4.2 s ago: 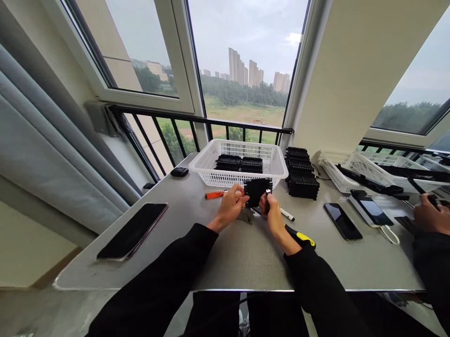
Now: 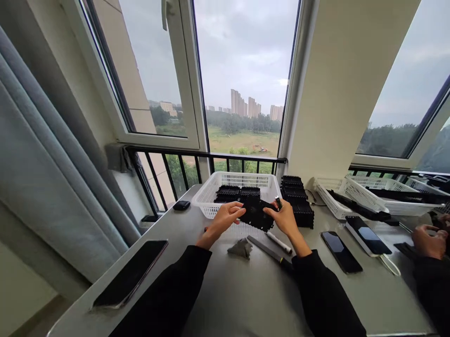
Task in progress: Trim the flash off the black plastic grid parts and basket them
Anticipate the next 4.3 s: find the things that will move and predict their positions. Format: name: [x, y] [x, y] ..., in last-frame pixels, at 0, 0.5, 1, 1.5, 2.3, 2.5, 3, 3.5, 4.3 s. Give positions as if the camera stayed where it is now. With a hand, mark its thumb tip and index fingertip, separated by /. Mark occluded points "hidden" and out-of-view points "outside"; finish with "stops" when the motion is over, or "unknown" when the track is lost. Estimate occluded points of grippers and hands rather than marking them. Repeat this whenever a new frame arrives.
black plastic grid part: [257, 213] [263, 182] [258, 182] [257, 183] [260, 183] [258, 181] [260, 180] [266, 182] [263, 183]
green lighter: [278, 204] [291, 183] [286, 183] [285, 184] [294, 183] [292, 183] [264, 194] [260, 200] [266, 197]
left hand: [247, 213]/[245, 211] [253, 186]/[245, 181] [247, 184]/[243, 178] [246, 185]/[242, 179] [250, 185]/[245, 179] [248, 184]/[242, 177] [251, 183]/[244, 183] [254, 186]/[249, 185] [251, 184]/[247, 183]
right hand: [264, 211]/[272, 212] [280, 180]/[285, 185] [272, 182]/[282, 189] [272, 182]/[280, 189] [283, 179]/[284, 186] [283, 177]/[283, 186] [264, 181]/[263, 197] [258, 189]/[258, 202] [269, 186]/[268, 197]

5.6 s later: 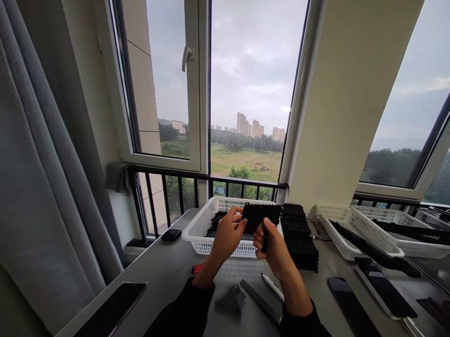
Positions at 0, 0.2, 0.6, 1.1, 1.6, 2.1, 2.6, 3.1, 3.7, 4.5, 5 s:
green lighter: [265, 238] [272, 233] [286, 223] [291, 224] [288, 223] [268, 235] [269, 236] [267, 235] [273, 241] [296, 222] [265, 238]
left hand: [249, 219]/[245, 216] [245, 216]/[238, 212] [254, 226]/[243, 210] [255, 220]/[248, 219] [253, 222]/[247, 221] [252, 224]/[247, 223] [256, 227]/[252, 227] [254, 225]/[250, 224] [252, 219]/[246, 212] stops

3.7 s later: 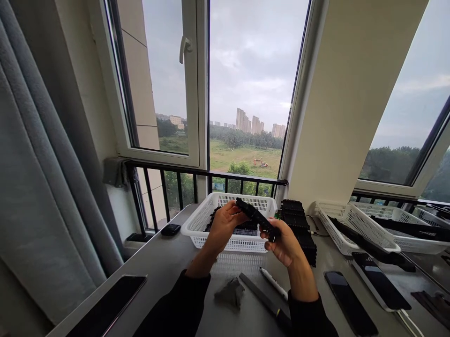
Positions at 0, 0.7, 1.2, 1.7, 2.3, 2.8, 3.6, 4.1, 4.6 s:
black plastic grid part: [256, 217] [264, 208] [263, 205] [266, 210] [261, 207] [259, 210] [259, 208] [253, 220] [246, 214]
green lighter: [271, 236] [295, 218] [263, 233] [258, 236] [272, 231] [286, 219] [279, 226] [288, 221] [279, 248]
left hand: [251, 214]/[245, 208] [253, 215]/[247, 206] [252, 216]/[247, 205] [250, 220]/[253, 207] [245, 215]/[244, 203] [250, 213]/[244, 207] [249, 217]/[242, 213] [238, 221]/[239, 214] [239, 214]/[232, 196]
right hand: [268, 219]/[271, 220] [285, 211]/[287, 216] [260, 221]/[260, 233] [260, 221]/[257, 233] [273, 217]/[271, 228] [270, 213]/[276, 219] [287, 207]/[278, 212] [275, 219]/[277, 209] [262, 270]/[264, 253]

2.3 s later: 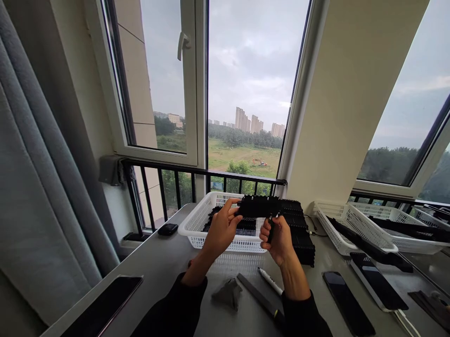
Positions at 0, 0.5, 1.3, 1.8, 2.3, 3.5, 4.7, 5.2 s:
black plastic grid part: [259, 207] [258, 210] [257, 208] [251, 220] [244, 214] [242, 212] [251, 218] [252, 219]
green lighter: [271, 231] [284, 220] [277, 226] [286, 221] [277, 248] [246, 333] stops
metal file with black and yellow handle: [267, 306] [267, 306] [267, 306] [267, 306] [267, 306] [270, 307] [259, 219] [256, 221]
left hand: [243, 215]/[243, 203] [249, 213]/[243, 206] [247, 217]/[240, 213] [236, 221]/[237, 214] [236, 214]/[230, 195] [230, 208]/[225, 194] [244, 214]/[235, 200] [243, 214]/[236, 200]
right hand: [271, 217]/[269, 228] [268, 213]/[274, 219] [286, 207]/[276, 212] [274, 219]/[275, 209] [260, 270]/[262, 253] [282, 322]/[272, 312] [265, 219]/[277, 232] [264, 219]/[275, 233]

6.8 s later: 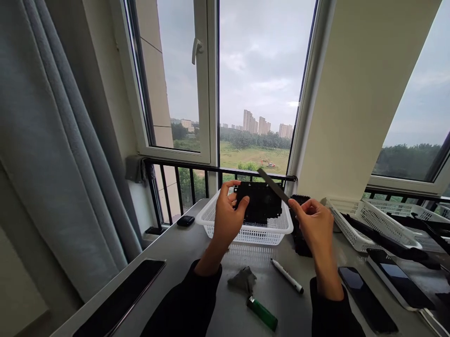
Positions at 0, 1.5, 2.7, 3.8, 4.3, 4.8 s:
black plastic grid part: [259, 202] [257, 202] [264, 206] [265, 206] [263, 200] [269, 216]
metal file with black and yellow handle: [285, 199] [288, 198] [304, 198] [306, 198] [297, 202] [307, 197]
left hand: [248, 197]/[242, 186] [246, 196]/[240, 185] [254, 201]/[249, 188] [248, 190]/[251, 188] [245, 192]/[242, 186] [270, 210]/[263, 199]
right hand: [291, 201]/[300, 217] [291, 199]/[299, 216] [288, 198]/[294, 203] [283, 201]/[285, 205] [279, 209]/[285, 209] [285, 201]/[287, 207]

